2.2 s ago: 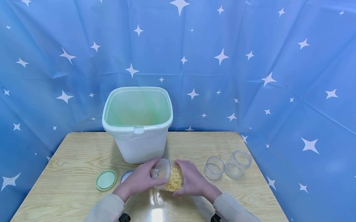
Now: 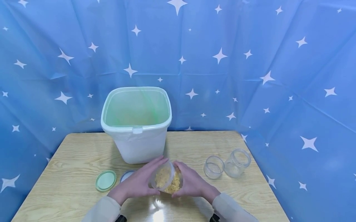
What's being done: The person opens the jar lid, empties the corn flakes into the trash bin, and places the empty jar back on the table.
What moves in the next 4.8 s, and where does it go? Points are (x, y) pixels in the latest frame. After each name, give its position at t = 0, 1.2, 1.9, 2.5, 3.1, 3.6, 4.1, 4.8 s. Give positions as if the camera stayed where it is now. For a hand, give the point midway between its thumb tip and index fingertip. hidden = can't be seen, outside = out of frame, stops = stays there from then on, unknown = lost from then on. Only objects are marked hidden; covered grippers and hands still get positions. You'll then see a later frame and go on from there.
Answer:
left hand: (169, 177) (168, 166) (171, 171) (169, 172) (170, 172) (169, 170) (170, 174) (169, 167)

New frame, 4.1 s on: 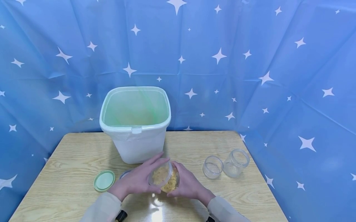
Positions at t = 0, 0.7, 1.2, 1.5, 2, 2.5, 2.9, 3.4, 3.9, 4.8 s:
clear plastic lid: (161, 173) (160, 171) (160, 172) (159, 173) (159, 173) (159, 170) (155, 169) (135, 175) (115, 173) (84, 166)
left hand: (170, 174) (168, 167) (167, 170) (166, 176) (167, 171) (166, 168) (163, 169) (145, 172) (123, 169) (88, 164)

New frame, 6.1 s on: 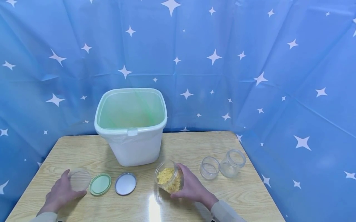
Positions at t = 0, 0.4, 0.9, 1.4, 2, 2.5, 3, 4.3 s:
clear plastic jar: (169, 178) (171, 173) (176, 164) (183, 148) (187, 128) (187, 116) (184, 106) (170, 96)
left hand: (81, 181) (82, 179) (88, 158) (98, 140) (102, 132) (105, 131) (108, 131) (110, 134)
right hand: (178, 180) (180, 175) (183, 166) (190, 151) (195, 132) (195, 119) (192, 110) (179, 99)

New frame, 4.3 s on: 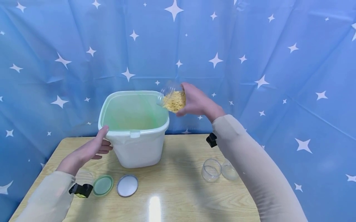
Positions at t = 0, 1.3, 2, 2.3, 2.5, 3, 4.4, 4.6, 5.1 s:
clear plastic jar: (172, 98) (167, 98) (164, 98) (163, 98) (162, 99) stops
right hand: (182, 101) (176, 97) (173, 97) stops

